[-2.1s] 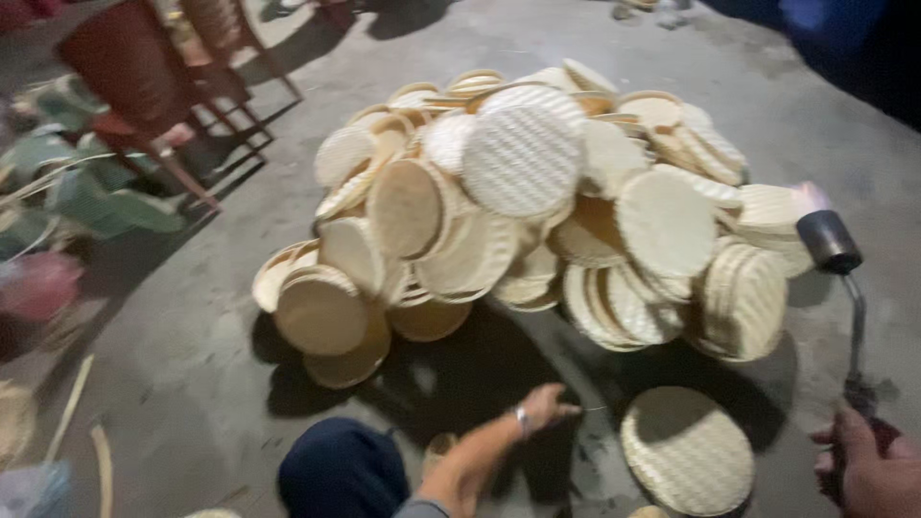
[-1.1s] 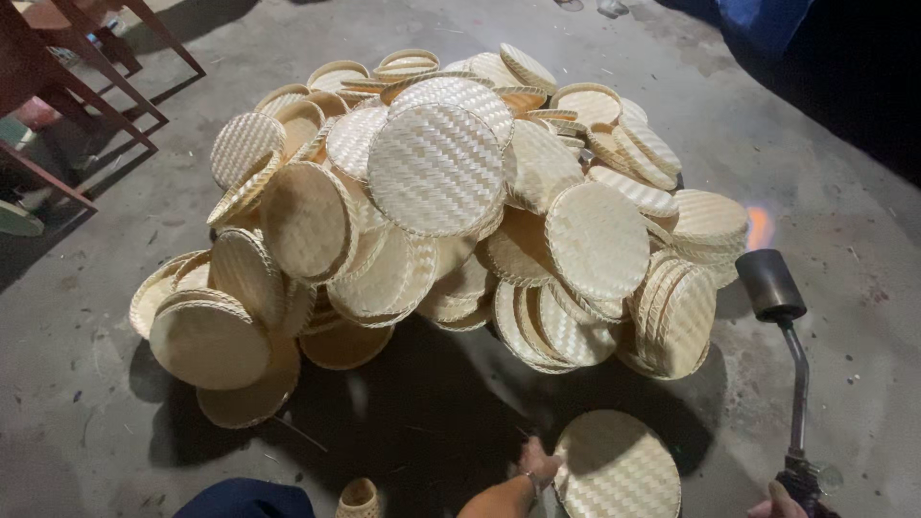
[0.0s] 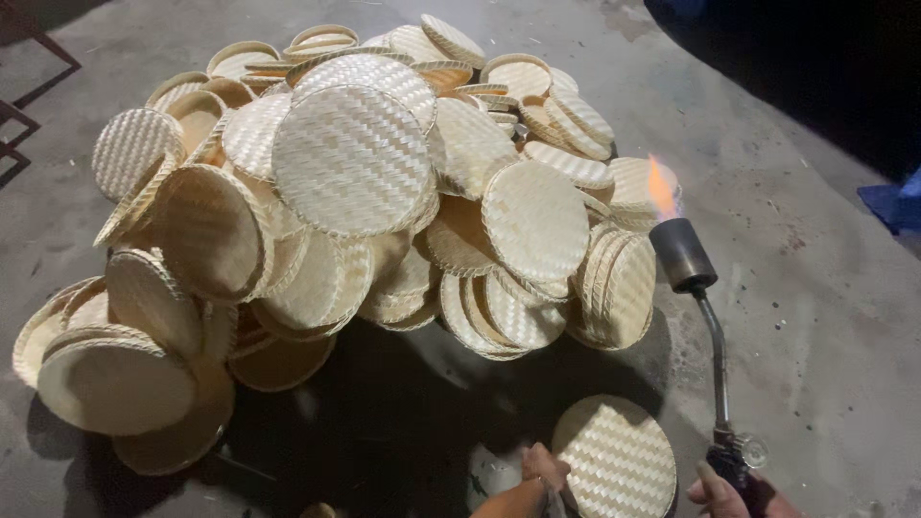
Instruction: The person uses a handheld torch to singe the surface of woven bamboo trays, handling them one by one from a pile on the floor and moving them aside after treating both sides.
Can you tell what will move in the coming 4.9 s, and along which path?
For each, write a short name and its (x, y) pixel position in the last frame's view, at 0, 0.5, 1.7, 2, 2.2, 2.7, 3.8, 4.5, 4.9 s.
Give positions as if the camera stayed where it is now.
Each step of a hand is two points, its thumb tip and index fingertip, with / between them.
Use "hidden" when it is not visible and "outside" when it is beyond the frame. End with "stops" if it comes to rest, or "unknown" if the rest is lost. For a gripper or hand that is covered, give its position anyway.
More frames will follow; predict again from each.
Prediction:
gas torch with green hose: (717, 345) (707, 352) (631, 313) (616, 272) (624, 276) (572, 299) (401, 356) (464, 349) (483, 396)
round woven bamboo tray: (614, 458) (632, 468) (435, 382) (455, 424) (470, 424) (468, 492) (331, 365) (314, 340) (305, 325)
left hand: (556, 461)/(547, 454) (583, 444)/(574, 456) (443, 413)/(438, 408) (457, 469)/(466, 455) outside/(485, 499) (363, 400)/(393, 394) (299, 366)/(304, 336) (274, 356)/(277, 330) (277, 356)/(271, 329)
right hand: (709, 464)/(710, 485) (713, 481)/(707, 485) (624, 400)/(625, 413) (587, 368)/(594, 390) (585, 379)/(594, 389) (573, 408)/(570, 393) (470, 446)/(456, 431) (507, 442)/(493, 432) (515, 469)/(520, 498)

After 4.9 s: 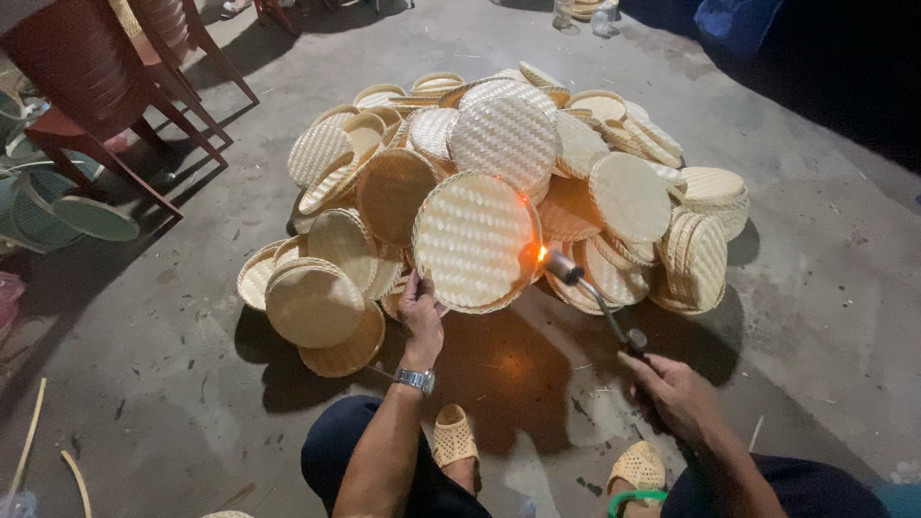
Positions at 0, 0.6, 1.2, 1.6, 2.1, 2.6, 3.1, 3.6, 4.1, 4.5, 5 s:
gas torch with green hose: (600, 301) (579, 291) (561, 243) (685, 225) (654, 237) (540, 320) (565, 320) (569, 297) (575, 279) (580, 266) (580, 254)
round woven bamboo tray: (476, 242) (469, 236) (513, 258) (569, 274) (561, 338) (472, 246) (432, 233) (439, 241) (447, 246) (458, 252) (473, 264)
left hand: (433, 283)/(430, 264) (425, 279)/(420, 268) (454, 288)/(460, 277) (496, 307)/(498, 288) (476, 299)/(490, 299) (416, 277)/(423, 274) (383, 282)/(381, 267) (383, 279)/(383, 263) (392, 277)/(391, 264) (399, 275)/(406, 267) (414, 276)/(420, 267)
right hand: (627, 350)/(629, 378) (603, 346)/(599, 363) (581, 324)/(578, 324) (644, 305)/(643, 293) (650, 312)/(654, 325) (594, 383)/(587, 392) (608, 382)/(606, 395) (618, 355)/(613, 350) (627, 335)/(623, 334) (629, 324)/(623, 329) (623, 307)/(619, 312)

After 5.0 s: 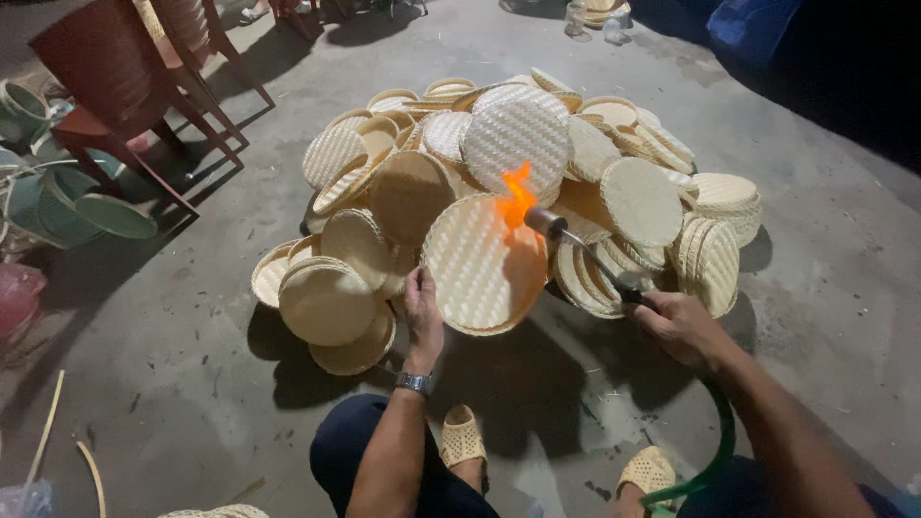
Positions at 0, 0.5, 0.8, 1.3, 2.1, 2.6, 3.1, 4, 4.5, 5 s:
gas torch with green hose: (591, 256) (592, 279) (541, 318) (638, 230) (592, 262) (566, 292) (569, 307) (564, 280) (512, 312) (509, 333)
round woven bamboo tray: (484, 265) (488, 264) (497, 266) (546, 322) (553, 306) (459, 281) (439, 315) (449, 278) (447, 258) (427, 246)
left hand: (425, 275)/(432, 267) (430, 276)/(434, 266) (435, 278)/(439, 268) (461, 293)/(475, 288) (522, 327)/(525, 327) (440, 279)/(434, 260) (440, 296)/(431, 282) (406, 276)/(405, 259) (387, 258)/(402, 251) (360, 256)/(374, 243)
right hand: (634, 310)/(629, 315) (628, 336)/(632, 345) (605, 362)/(605, 368) (637, 302)/(642, 307) (610, 321)/(606, 333) (635, 359)/(618, 354) (615, 369)/(606, 365) (595, 341)/(589, 348) (564, 361)/(553, 356) (573, 371)/(564, 372)

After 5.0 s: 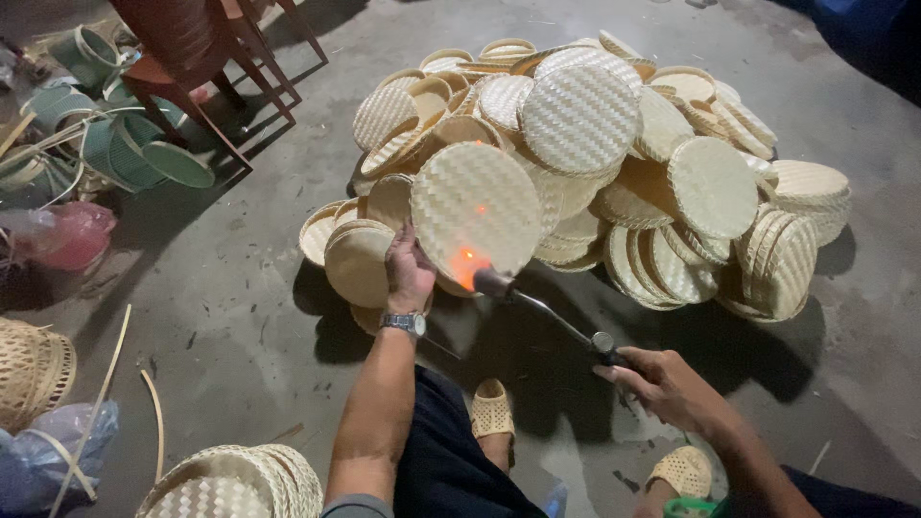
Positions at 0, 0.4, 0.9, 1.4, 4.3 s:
gas torch with green hose: (553, 315) (584, 235) (613, 274) (603, 251) hidden
round woven bamboo tray: (475, 217) (481, 235) (455, 212) (463, 219) outside
left hand: (407, 222)/(421, 210) (409, 222)/(428, 209) (373, 224)/(388, 210) (386, 220)/(407, 205) (342, 389)/(311, 364)
right hand: (617, 361)/(606, 361) (654, 298)/(641, 289) (673, 336)/(664, 324) (652, 316)/(644, 312) (767, 282)/(767, 297)

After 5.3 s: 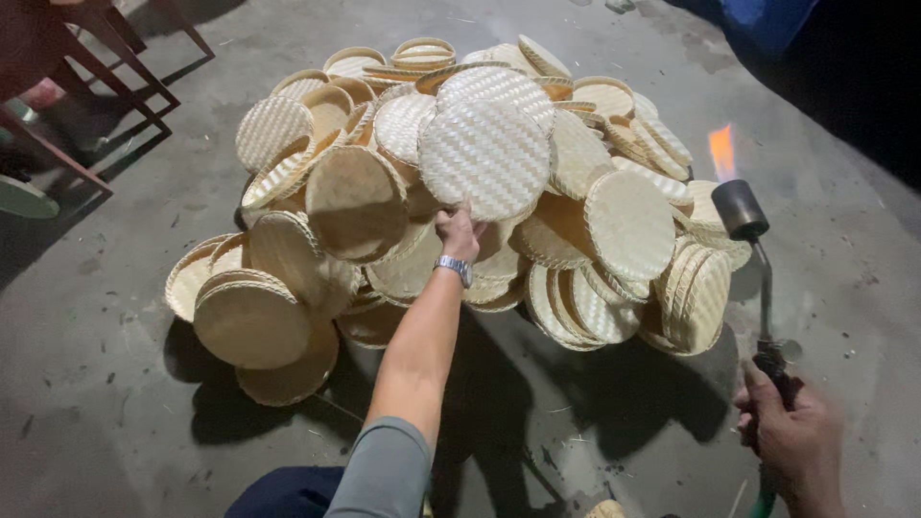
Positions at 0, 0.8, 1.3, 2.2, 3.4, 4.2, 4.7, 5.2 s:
gas torch with green hose: (766, 281) (600, 300) (613, 305) (592, 299) (580, 291) (517, 366) (552, 341) (586, 329)
round woven bamboo tray: (485, 160) (447, 283) (420, 256) (451, 289) (542, 461) (423, 250) (396, 243) (417, 276)
left hand: (466, 191)/(460, 200) (377, 283)/(383, 252) (360, 274)/(368, 254) (389, 285)/(398, 259) (507, 375)/(520, 333) (362, 259)/(371, 243) (330, 261)/(341, 244) (330, 256)/(354, 248)
right hand: (751, 370)/(741, 396) (657, 395)/(651, 383) (668, 401)/(664, 399) (639, 401)/(622, 376) (603, 402)/(609, 391) (589, 438)/(580, 424) (617, 414)/(603, 396) (644, 405)/(622, 388)

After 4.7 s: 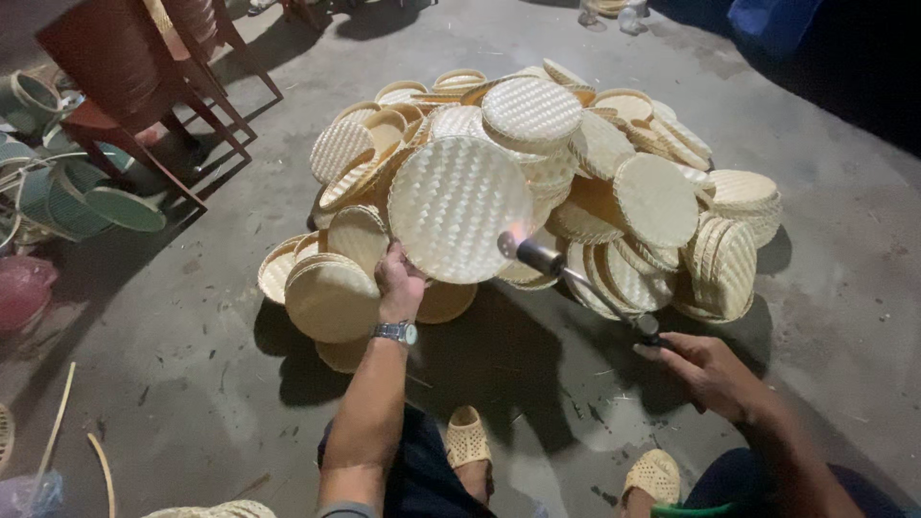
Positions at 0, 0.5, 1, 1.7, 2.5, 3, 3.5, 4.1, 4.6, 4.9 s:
gas torch with green hose: (593, 292) (622, 279) (621, 266) (630, 280) (615, 269) (563, 220) (661, 218) (654, 224) (573, 284) (560, 304)
round woven bamboo tray: (459, 209) (480, 226) (490, 241) (491, 246) (471, 218) (519, 235) (547, 252) (571, 329) (537, 280) (505, 228)
left hand: (396, 241)/(404, 228) (401, 231)/(418, 226) (418, 230)/(432, 234) (433, 236)/(444, 234) (483, 278)/(490, 269) (514, 310)/(527, 295) (555, 340)/(569, 323) (480, 269)/(500, 265) (475, 266)/(484, 259) (450, 251)/(449, 238)
right hand: (655, 348)/(642, 338) (679, 338)/(658, 328) (674, 328)/(659, 327) (668, 339)/(656, 336) (673, 326)/(662, 326) (617, 282)/(610, 291) (624, 286)/(628, 296) (653, 307)/(656, 309) (630, 339)/(611, 337) (616, 362)/(611, 375)

